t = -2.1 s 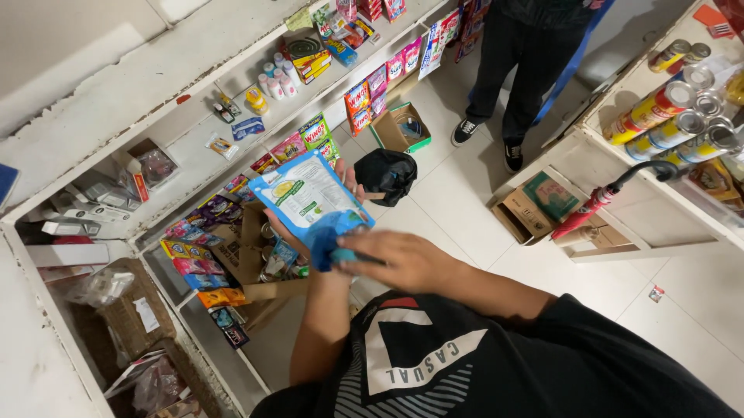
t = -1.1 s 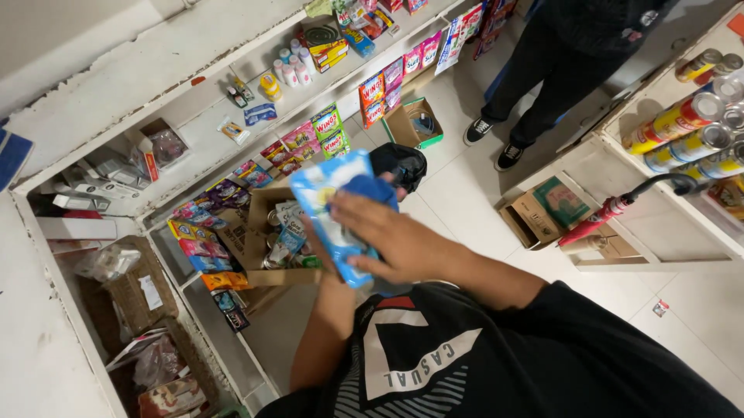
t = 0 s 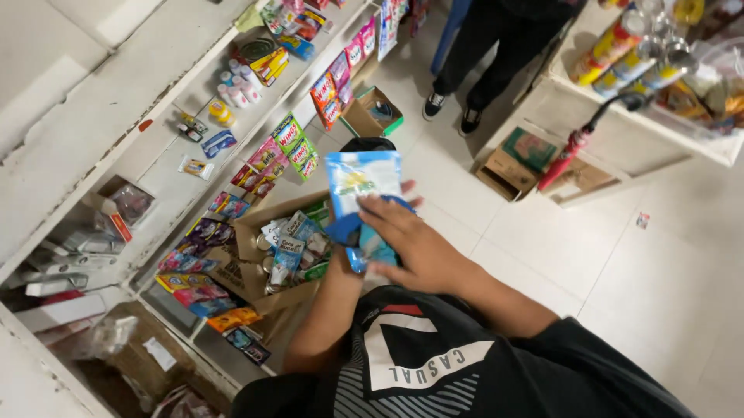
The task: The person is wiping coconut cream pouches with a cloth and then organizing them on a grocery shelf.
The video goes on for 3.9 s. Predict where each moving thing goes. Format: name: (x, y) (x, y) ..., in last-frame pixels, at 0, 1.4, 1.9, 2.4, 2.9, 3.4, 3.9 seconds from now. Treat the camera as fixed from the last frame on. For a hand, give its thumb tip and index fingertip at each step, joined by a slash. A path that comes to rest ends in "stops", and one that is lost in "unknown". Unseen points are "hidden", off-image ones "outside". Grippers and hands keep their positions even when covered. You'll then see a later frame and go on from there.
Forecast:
blue and white Coco Mama pouch: (365, 203) outside outside hidden hidden hidden hidden
blue and teal wiping cloth: (370, 232) outside outside outside outside outside outside
left hand: (340, 181)/(388, 160) outside outside unknown
right hand: (367, 270)/(357, 212) outside outside outside outside outside outside

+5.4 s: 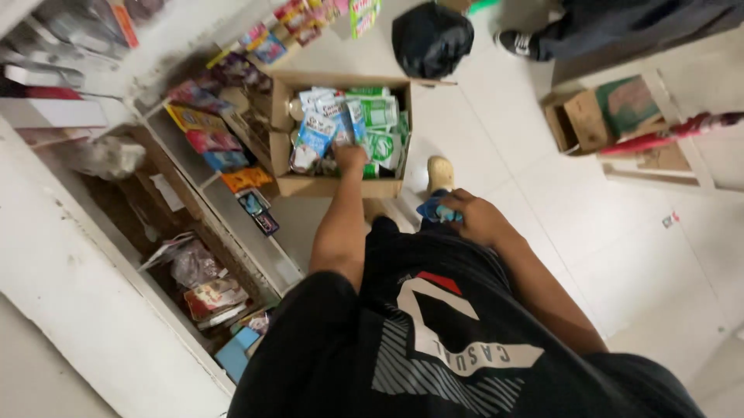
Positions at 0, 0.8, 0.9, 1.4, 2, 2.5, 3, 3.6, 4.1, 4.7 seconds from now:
blue and teal wiping cloth: (438, 211) (423, 178) (425, 177) (424, 180) (403, 168) (385, 249) (393, 250) (400, 212) (410, 169) (390, 204)
blue and white Coco Mama pouch: (353, 123) (356, 113) (360, 114) (348, 113) (279, 117) (379, 140) (403, 144) (419, 164) (417, 187) (386, 147)
left hand: (362, 143)/(343, 138) (368, 139)/(350, 131) (372, 136)/(353, 132) (370, 134)/(350, 137) (313, 160)/(300, 120) (356, 170)/(380, 128) (343, 163)/(396, 137) (354, 186)/(397, 147) (364, 201)/(395, 142) (336, 180)/(365, 126)
right hand: (449, 226)/(436, 204) (433, 192)/(423, 172) (433, 191)/(423, 171) (433, 194)/(421, 173) (413, 182)/(399, 155) (407, 250)/(373, 220) (395, 259)/(370, 234) (409, 205)/(375, 180) (418, 176)/(394, 154) (401, 208)/(388, 192)

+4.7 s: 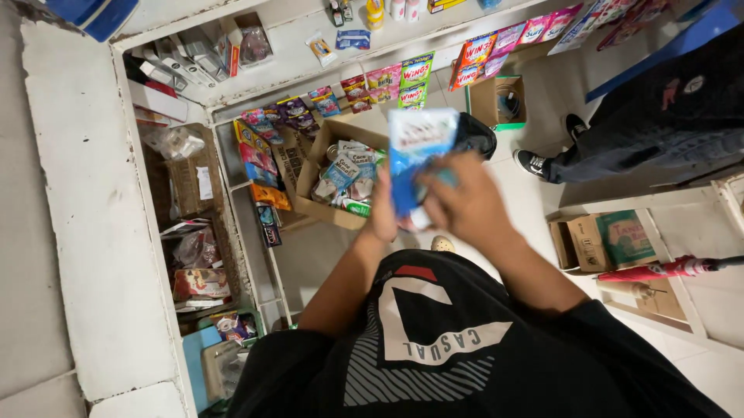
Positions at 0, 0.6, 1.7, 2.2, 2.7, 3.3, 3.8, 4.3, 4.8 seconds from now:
blue and teal wiping cloth: (416, 188) (398, 224) (434, 173) (442, 169) (534, 194) (655, 355) (662, 300) (696, 288) (620, 233)
blue and white Coco Mama pouch: (421, 160) (404, 149) (442, 186) (449, 184) (485, 191) (679, 343) (670, 275) (677, 255) (612, 201)
left hand: (378, 174)/(409, 144) (378, 157)/(394, 131) (404, 182)/(427, 156) (410, 171)/(437, 153) (446, 177)/(453, 183) (669, 292)/(695, 338) (659, 237)/(691, 270) (660, 208)/(689, 252) (586, 169)/(621, 187)
right hand: (424, 194)/(417, 177) (409, 219)/(398, 207) (431, 176)/(426, 164) (439, 172)/(436, 158) (537, 197)/(539, 184) (649, 358)/(664, 358) (640, 301)/(655, 279) (635, 282)/(668, 272) (586, 241)/(587, 233)

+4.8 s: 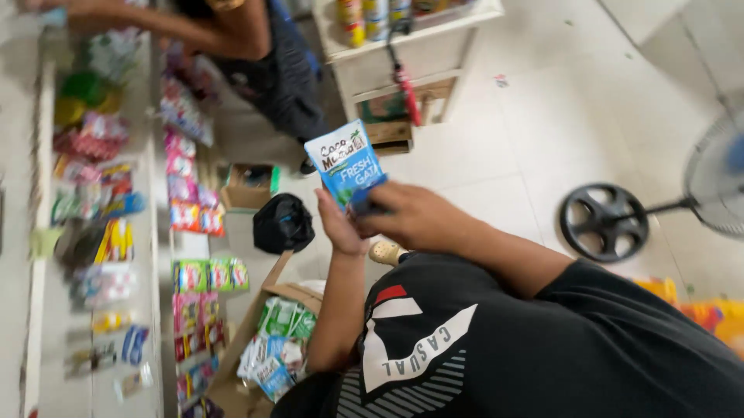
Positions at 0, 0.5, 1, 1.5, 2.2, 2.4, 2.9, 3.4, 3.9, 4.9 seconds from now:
blue and teal wiping cloth: (369, 200) (281, 278) (251, 299) (251, 253) (210, 252) (250, 306) (250, 305) (249, 296) (233, 281) (224, 288)
blue and white Coco Mama pouch: (348, 170) (257, 243) (223, 289) (225, 285) (249, 267) (215, 290) (213, 286) (215, 288) (217, 284) (229, 273)
left hand: (315, 190)/(337, 159) (248, 289)/(250, 255) (203, 326)/(224, 282) (225, 293)/(224, 287) (220, 298)/(233, 246) (205, 320)/(199, 272) (193, 320)/(206, 257) (187, 323)/(212, 253) (195, 309)/(199, 267) (212, 305)/(212, 265)
right hand: (372, 229)/(366, 225) (299, 286)/(294, 281) (256, 307)/(246, 306) (255, 281)/(230, 260) (234, 263)/(203, 257) (265, 304)/(241, 303) (269, 300)/(244, 298) (259, 290)/(237, 288) (244, 284)/(225, 280) (249, 293)/(220, 296)

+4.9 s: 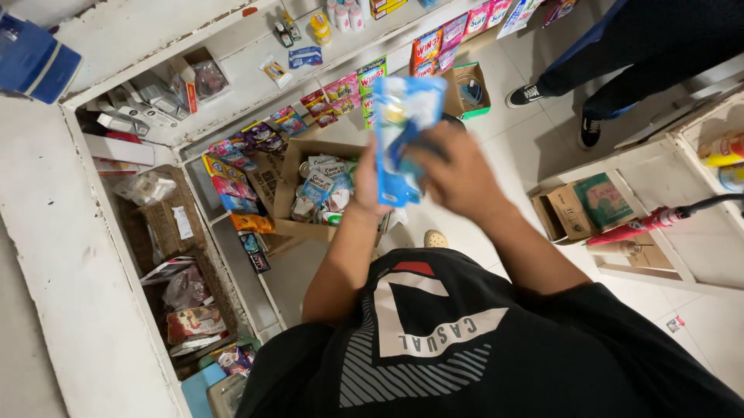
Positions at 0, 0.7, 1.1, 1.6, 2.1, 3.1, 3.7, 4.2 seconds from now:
blue and teal wiping cloth: (414, 151) (392, 162) (397, 165) (435, 106) (414, 144) (433, 204) (356, 224) hidden
blue and white Coco Mama pouch: (406, 139) (353, 114) (350, 111) (426, 152) (422, 142) (415, 152) (314, 246) (236, 265)
left hand: (371, 135)/(409, 120) (313, 114)/(372, 81) (322, 123)/(357, 77) (392, 144)/(426, 134) (391, 133)/(434, 123) (387, 143)/(426, 133) (296, 246)/(315, 235) (252, 274)/(215, 275)
right hand: (415, 176)/(404, 150) (389, 190)/(388, 170) (392, 193)/(393, 176) (408, 148)/(423, 97) (400, 192)/(404, 134) (436, 212)/(428, 199) (357, 233)/(356, 210) (268, 272)/(259, 263)

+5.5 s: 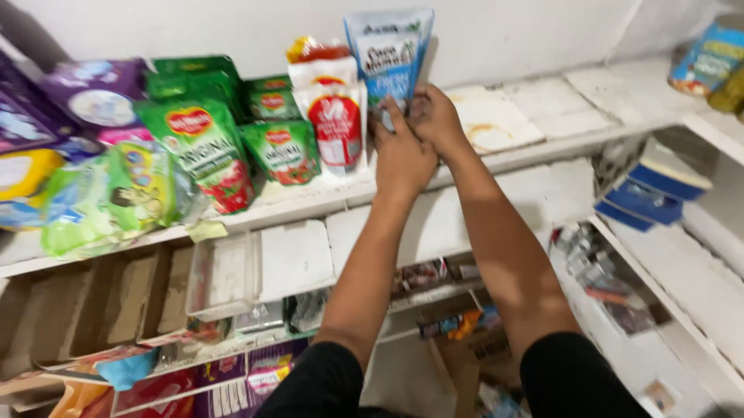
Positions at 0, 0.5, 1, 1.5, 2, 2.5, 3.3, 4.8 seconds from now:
blue and white Coco Mama pouch: (391, 81) (388, 62) (392, 74) (401, 74) (426, 133) hidden hidden hidden
left hand: (424, 144)/(385, 100) (417, 134)/(386, 89) (424, 138)/(391, 98) (428, 137)/(397, 99) (482, 193)/(480, 175) outside/(546, 412) outside outside
right hand: (404, 122)/(410, 97) (397, 114)/(410, 100) (397, 115)/(415, 109) (415, 118)/(420, 110) (494, 159)/(501, 158) outside outside outside

